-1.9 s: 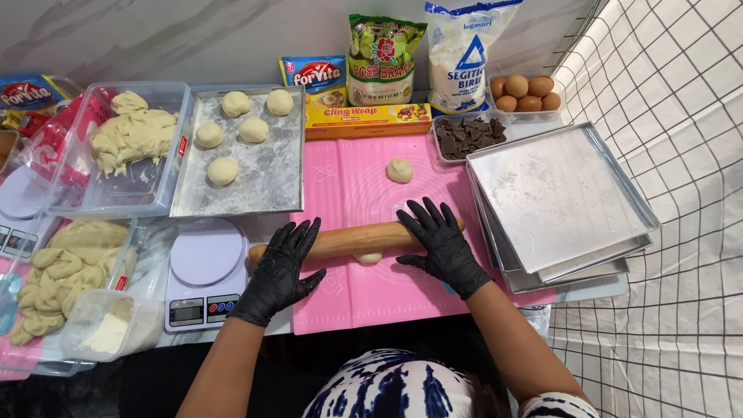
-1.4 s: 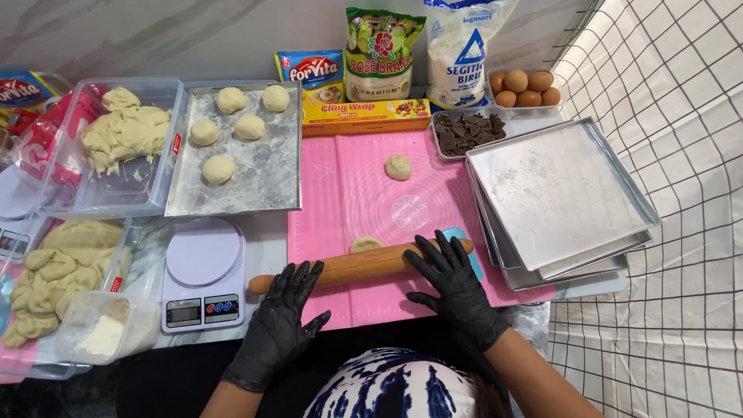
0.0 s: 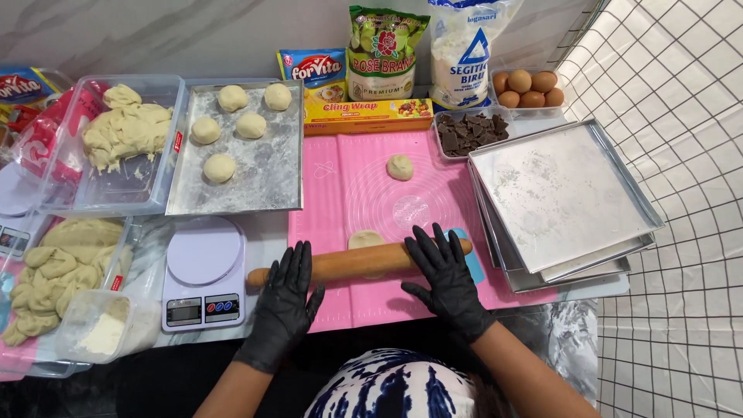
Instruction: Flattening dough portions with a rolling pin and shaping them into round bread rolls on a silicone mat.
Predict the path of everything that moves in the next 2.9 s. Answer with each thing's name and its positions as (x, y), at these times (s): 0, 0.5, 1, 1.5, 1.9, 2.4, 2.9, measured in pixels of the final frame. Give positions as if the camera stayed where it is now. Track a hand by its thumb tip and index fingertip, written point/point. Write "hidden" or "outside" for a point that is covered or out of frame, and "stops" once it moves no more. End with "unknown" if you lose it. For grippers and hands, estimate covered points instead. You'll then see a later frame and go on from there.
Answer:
wooden rolling pin: (360, 262) (358, 252) (356, 243) (360, 268) (353, 233) (362, 266) (357, 251)
left hand: (320, 286)/(309, 248) (319, 256)/(308, 223) (319, 236)/(305, 211) (323, 290)/(306, 255) (324, 229)/(309, 213) (333, 292)/(312, 249) (327, 261)/(306, 222)
right hand: (400, 286)/(404, 240) (397, 259)/(401, 220) (392, 233)/(394, 201) (403, 293)/(409, 251) (387, 212)/(392, 185) (400, 295)/(406, 246) (392, 253)/(399, 213)

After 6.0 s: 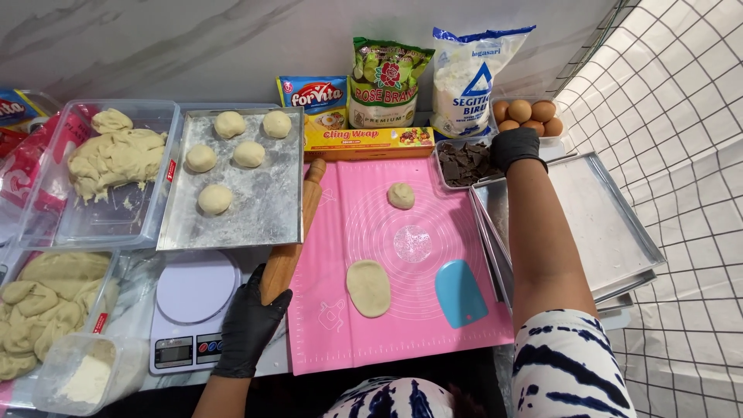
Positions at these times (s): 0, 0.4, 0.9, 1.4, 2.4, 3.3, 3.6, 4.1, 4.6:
wooden rolling pin: (293, 236) (289, 238) (279, 262) stops
left hand: (287, 292)/(269, 265) (280, 290)/(262, 258) (296, 298)/(304, 271) (313, 304)/(324, 276) (350, 328)/(333, 276) (351, 328)/(333, 276) (351, 329)/(352, 286) (351, 328)/(351, 287) (350, 327)/(362, 285)
right hand: (489, 149)/(504, 119) (473, 129)/(471, 123) (372, 288)/(370, 277) (366, 285)/(370, 272) (371, 311)/(381, 309) (366, 268)/(361, 258) (361, 260)/(364, 253) (367, 298)/(365, 288) (375, 288)/(383, 266)

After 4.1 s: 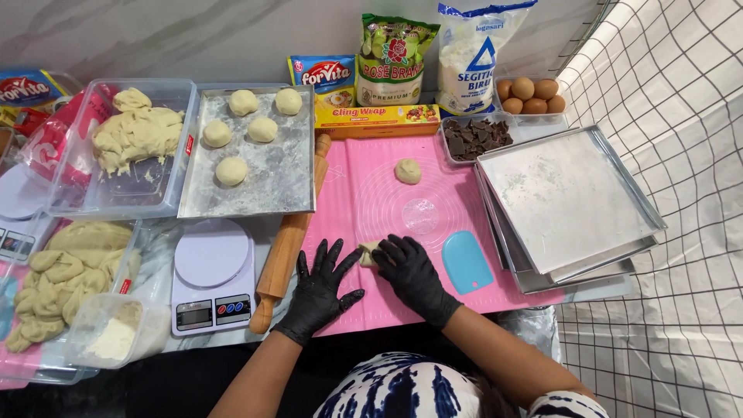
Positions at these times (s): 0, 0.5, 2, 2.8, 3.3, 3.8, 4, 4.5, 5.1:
pale dough portion: (371, 254) (374, 251) (360, 263) (372, 267) (356, 266) (361, 272) stops
left hand: (363, 293)/(362, 254) (361, 292)/(373, 251) (364, 282)/(348, 241) (364, 277)/(357, 259) (364, 271)/(358, 255) (358, 271)/(353, 255) (354, 273)/(350, 250) (357, 273)/(352, 248) (360, 286)/(355, 268)
right hand: (378, 265)/(376, 256) (384, 258)/(392, 237) (365, 271)/(357, 248) (360, 274)/(368, 251) (359, 270)/(349, 250) (357, 292)/(360, 249) (358, 291)/(365, 246) (355, 288)/(364, 243) (362, 285)/(369, 242)

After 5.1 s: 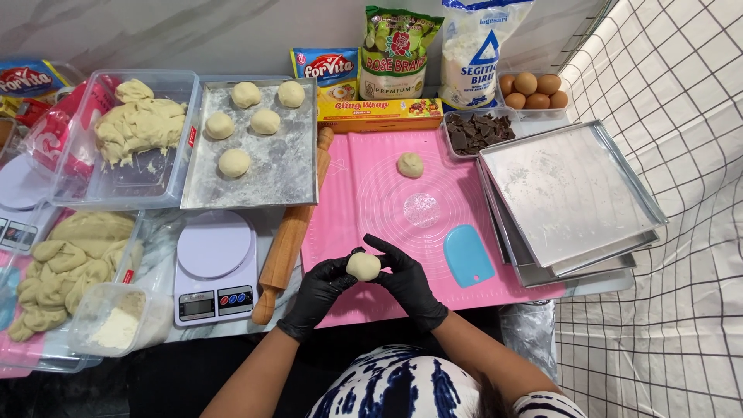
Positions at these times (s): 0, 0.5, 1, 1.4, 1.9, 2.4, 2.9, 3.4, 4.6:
pale dough portion: (363, 267) (361, 268) (362, 260) (350, 255) (352, 259) (354, 273) stops
left hand: (362, 278)/(357, 261) (357, 273)/(353, 266) (350, 264)/(354, 255) (349, 253)/(351, 236) (345, 258)/(350, 246) (342, 256)/(348, 253) (346, 260)/(350, 256) (348, 264)/(351, 260) (340, 276)/(357, 265)
right hand: (364, 277)/(371, 235) (359, 278)/(365, 261) (353, 276)/(362, 234) (346, 276)/(356, 234) (352, 266)/(358, 238) (345, 271)/(352, 238) (353, 269)/(357, 237) (341, 282)/(347, 241) (356, 271)/(349, 248)

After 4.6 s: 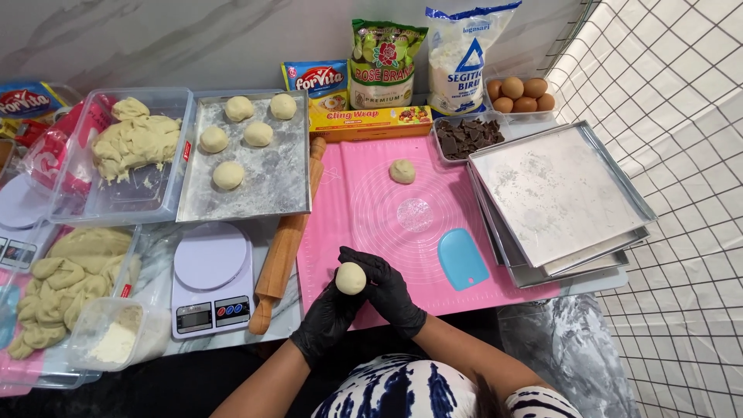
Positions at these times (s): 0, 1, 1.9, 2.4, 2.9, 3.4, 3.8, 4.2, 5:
pale dough portion: (351, 279) (340, 270) (363, 271) (356, 279) (353, 281) (355, 284) (358, 293) (353, 290) (346, 280)
left hand: (338, 284)/(355, 273) (334, 263)/(348, 253) (334, 238)/(364, 229) (339, 238)/(372, 226) (331, 235)/(375, 226) (330, 243)/(378, 234) (367, 267)/(355, 242) (335, 240)/(379, 233) (332, 249)/(355, 222)
right hand: (352, 278)/(344, 256) (343, 282)/(339, 253) (354, 287)/(354, 245) (351, 269)/(338, 214) (334, 241)/(332, 213) (342, 238)/(355, 222) (383, 223)/(305, 234) (405, 214)/(335, 193) (382, 233)/(346, 201)

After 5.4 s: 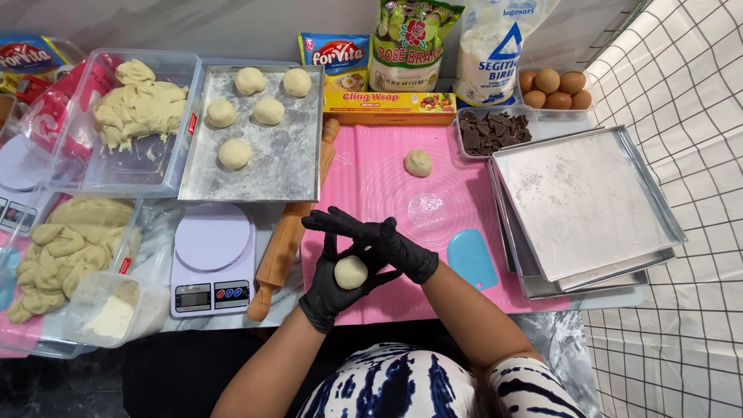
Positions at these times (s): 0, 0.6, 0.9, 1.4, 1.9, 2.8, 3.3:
left hand: (380, 267)/(383, 234) (331, 226)/(382, 224) (341, 223)/(388, 219) (308, 238)/(349, 209) (320, 230)/(364, 211) (324, 229)/(371, 215) (402, 287)/(402, 242)
right hand: (330, 257)/(310, 213) (370, 239)/(365, 211) (383, 218)/(350, 181) (414, 241)/(414, 191) (390, 215)/(369, 192) (348, 240)/(363, 201) (399, 244)/(323, 199)

